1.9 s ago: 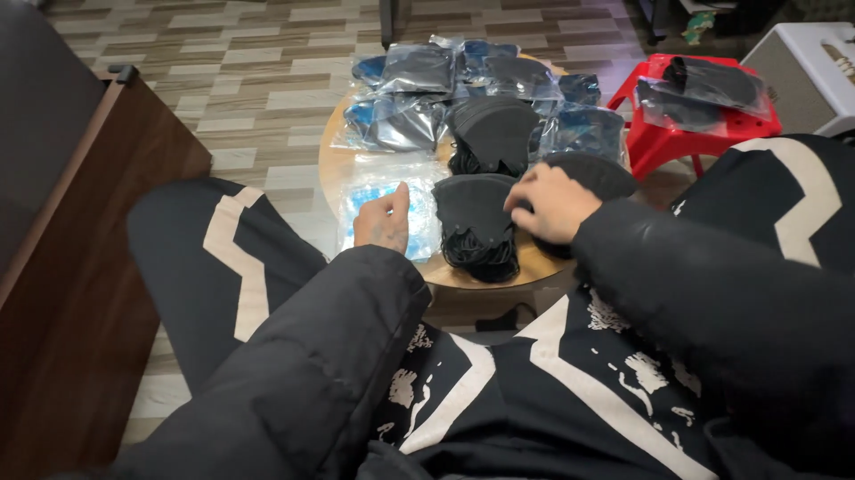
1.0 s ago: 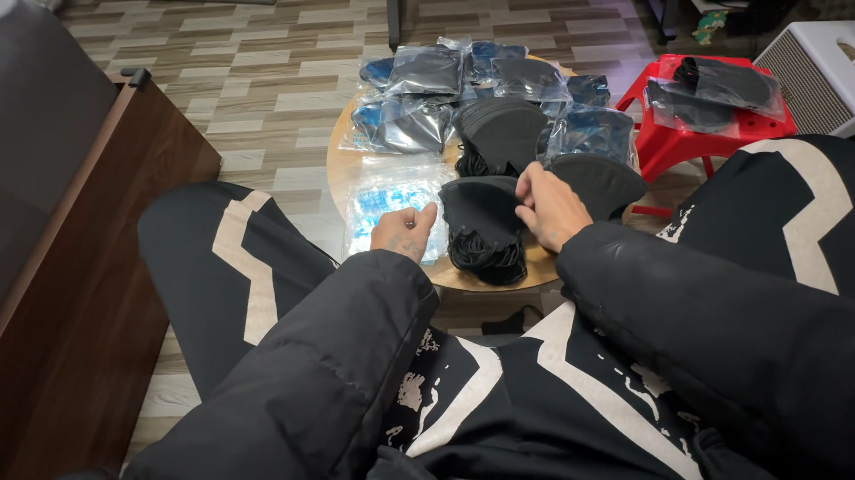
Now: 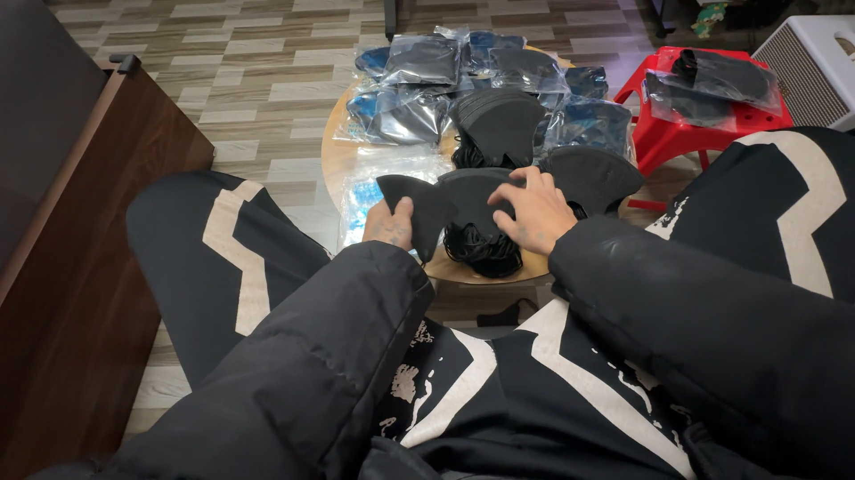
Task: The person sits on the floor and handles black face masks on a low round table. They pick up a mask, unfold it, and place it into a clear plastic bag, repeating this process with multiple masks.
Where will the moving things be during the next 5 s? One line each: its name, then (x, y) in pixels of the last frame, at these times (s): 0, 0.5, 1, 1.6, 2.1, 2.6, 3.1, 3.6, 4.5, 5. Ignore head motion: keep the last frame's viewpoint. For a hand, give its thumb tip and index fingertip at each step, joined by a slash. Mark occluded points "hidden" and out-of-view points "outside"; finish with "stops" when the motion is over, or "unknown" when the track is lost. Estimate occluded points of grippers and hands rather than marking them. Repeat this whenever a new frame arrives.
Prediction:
bunch of black face masks: (421, 208) (428, 211) (431, 212) (423, 206) (448, 207) (463, 216) (474, 216) (457, 212) (426, 211) (419, 209)
black face mask: (478, 195) (478, 195) (484, 197) (510, 187) (468, 224) (469, 220) (474, 216) hidden hidden hidden
black face mask: hidden hidden hidden hidden hidden hidden hidden hidden (483, 195) (502, 198)
left hand: (404, 197)/(395, 202) (413, 200)/(407, 203) (417, 202)/(411, 206) (415, 191)/(405, 198) (455, 189)/(455, 204) (453, 175)/(441, 199) (426, 166)/(445, 167) (452, 193)/(434, 206) (413, 199)/(400, 210) (410, 194)/(398, 202)
right hand: (499, 214)/(497, 204) (500, 211)/(505, 199) (519, 180)/(516, 171) (548, 164)/(542, 159) (493, 205)/(497, 199) (489, 193)/(485, 195) (494, 188)/(487, 202) (485, 187)/(480, 199) (502, 221)/(505, 207) (535, 174)/(529, 164)

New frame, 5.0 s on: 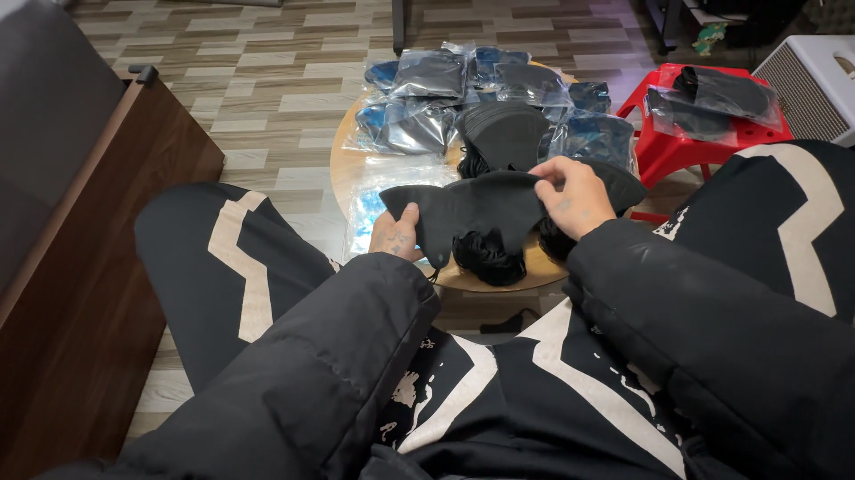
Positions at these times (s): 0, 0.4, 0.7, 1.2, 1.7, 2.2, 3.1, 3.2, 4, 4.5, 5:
bunch of black face masks: (425, 217) (442, 216) (453, 217) (473, 227) (482, 225) (468, 220) (444, 227) (445, 227) (435, 221) (459, 218) (473, 226)
black face mask: (506, 208) (466, 232) (473, 232) (476, 230) (482, 225) hidden hidden hidden hidden hidden hidden
black face mask: hidden hidden hidden hidden hidden hidden (484, 203) (487, 205) (509, 216) (474, 227) (476, 227)
left hand: (416, 203)/(404, 211) (447, 206)/(437, 211) (471, 201)/(462, 215) (465, 185)/(448, 212) (436, 177)/(456, 175) (463, 208)/(452, 215) (431, 217)/(424, 220) (432, 217)/(423, 222) (427, 211)/(414, 216) (462, 208)/(462, 210) (464, 194)/(448, 216)
right hand: (540, 186)/(533, 176) (489, 212)/(488, 200) (490, 212)/(496, 208) (485, 202)/(482, 207) (494, 195)/(489, 210) (491, 198)/(489, 208) (504, 219)/(512, 208) (511, 209)/(518, 191) (532, 191)/(528, 186) (497, 209)/(504, 208) (494, 203)/(493, 205)

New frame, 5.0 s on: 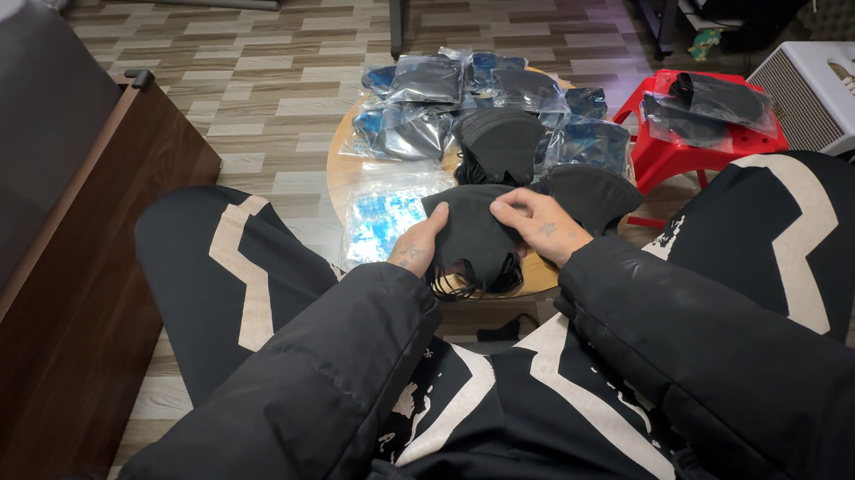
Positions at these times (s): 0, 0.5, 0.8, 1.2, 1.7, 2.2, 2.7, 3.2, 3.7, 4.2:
bunch of black face masks: (470, 231) (476, 231) (475, 230) (432, 227) (432, 228) (431, 230) (423, 219) (454, 226) (470, 233) (475, 230)
black face mask: hidden hidden hidden (479, 206) (479, 206) (484, 209) (504, 218) (470, 234) stops
left hand: (461, 199)/(445, 221) (429, 182)/(449, 178) (457, 184)/(469, 183) (415, 215)/(405, 223) (419, 215)/(405, 224) (419, 215)/(408, 225) (409, 209)/(400, 217) (461, 208)/(458, 221) (452, 196)/(442, 222) (423, 185)/(446, 180)
right hand: (491, 208)/(490, 209) (493, 201)/(487, 220) (491, 197)/(486, 213) (493, 224)/(493, 220) (492, 238)/(501, 221) (513, 204)/(515, 189) (529, 193)/(527, 187) (491, 217)/(499, 213) (490, 205)/(487, 214) (489, 197)/(486, 215)

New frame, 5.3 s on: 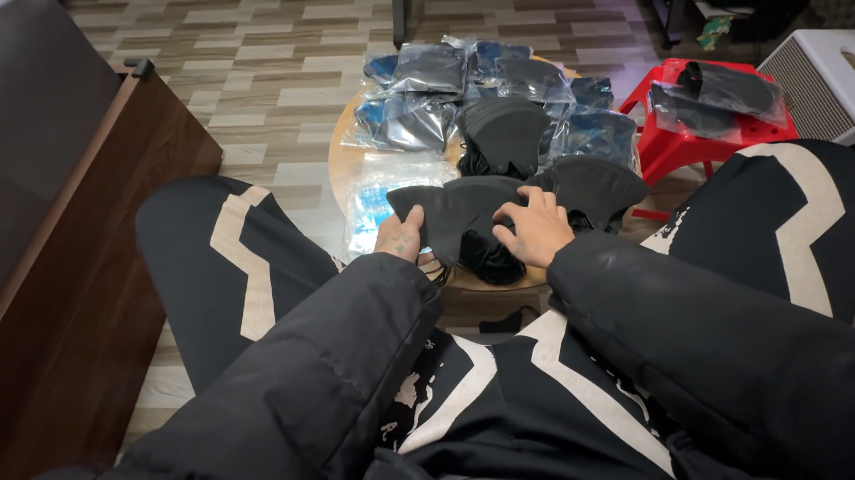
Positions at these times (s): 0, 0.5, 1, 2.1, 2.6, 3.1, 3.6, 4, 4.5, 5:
bunch of black face masks: (433, 216) (436, 218) (436, 220) (439, 204) (465, 219) (476, 223) (477, 224) (458, 218) (435, 218) (434, 220)
black face mask: (481, 199) (481, 199) (485, 201) (476, 234) (476, 223) (476, 223) hidden hidden hidden hidden
left hand: (425, 203)/(412, 212) (424, 206)/(411, 214) (424, 204)/(408, 213) (431, 199)/(419, 209) (448, 185)/(449, 206) (438, 168)/(456, 173) (424, 175)/(450, 171) (445, 207)/(436, 217) (424, 208)/(409, 216) (421, 212)/(409, 218)
right hand: (497, 229)/(499, 222) (497, 224)/(497, 219) (509, 209)/(519, 193) (503, 205)/(495, 202) (502, 205)/(505, 202) (495, 192)/(491, 205) (492, 188)/(485, 213) (496, 198)/(496, 207) (491, 230)/(492, 221) (510, 200)/(512, 183)

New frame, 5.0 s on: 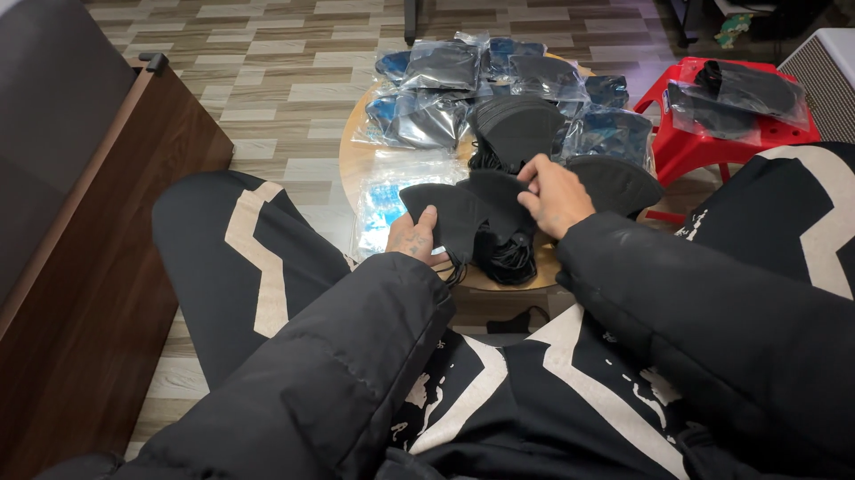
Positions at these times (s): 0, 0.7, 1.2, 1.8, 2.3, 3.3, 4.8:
bunch of black face masks: (445, 217) (464, 216) (476, 221) (487, 221) (480, 218) (431, 211) (473, 216)
black face mask: (501, 201) (478, 224) (484, 225) (487, 221) hidden hidden hidden
black face mask: hidden hidden hidden hidden hidden (494, 200) (478, 217)
left hand: (433, 209)/(420, 215) (464, 202)/(457, 204) (455, 187)/(447, 206) (436, 170)/(462, 167) (470, 200)/(465, 210) (418, 203)/(402, 203) (468, 191)/(463, 199)
right hand: (523, 199)/(524, 181) (500, 203)/(504, 196) (503, 193)/(510, 190) (504, 189)/(495, 204) (496, 187)/(491, 203) (505, 228)/(508, 221) (511, 203)/(507, 213)

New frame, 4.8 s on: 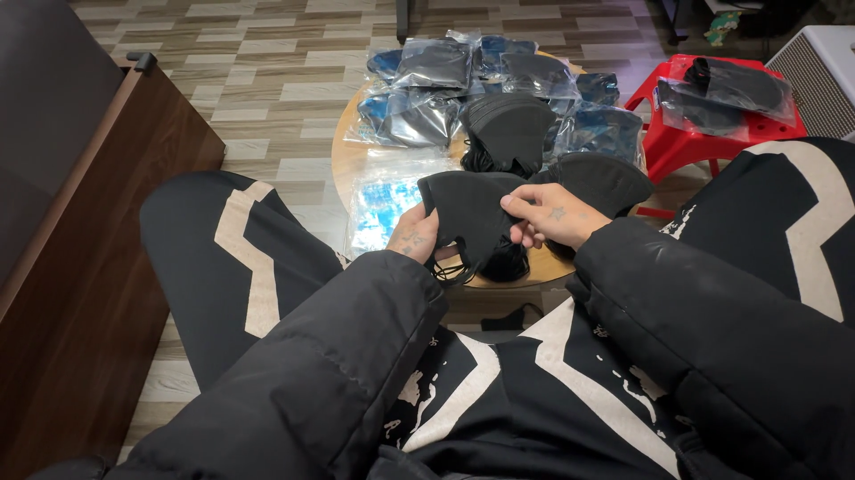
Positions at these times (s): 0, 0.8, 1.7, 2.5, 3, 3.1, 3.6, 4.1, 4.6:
bunch of black face masks: (466, 213) (476, 214) (429, 212) (431, 211) (419, 199) (419, 199) (464, 214) (481, 218) (484, 217)
black face mask: hidden hidden (489, 197) (489, 197) (520, 211) (514, 225) (483, 226) (485, 220) (484, 217)
left hand: (460, 189)/(456, 197) (414, 165)/(438, 159) (415, 206)/(407, 215) (418, 201)/(401, 201) (404, 195)/(384, 198) (403, 196)/(383, 198) (475, 200)/(469, 199) (450, 173)/(448, 204) (431, 164)/(449, 160)
right hand: (504, 201)/(500, 211) (500, 188)/(495, 207) (510, 200)/(509, 202) (509, 213)/(512, 203) (557, 186)/(549, 174) (535, 196)/(526, 183) (505, 203)/(510, 194) (505, 199)/(514, 192) (503, 182)/(499, 201)

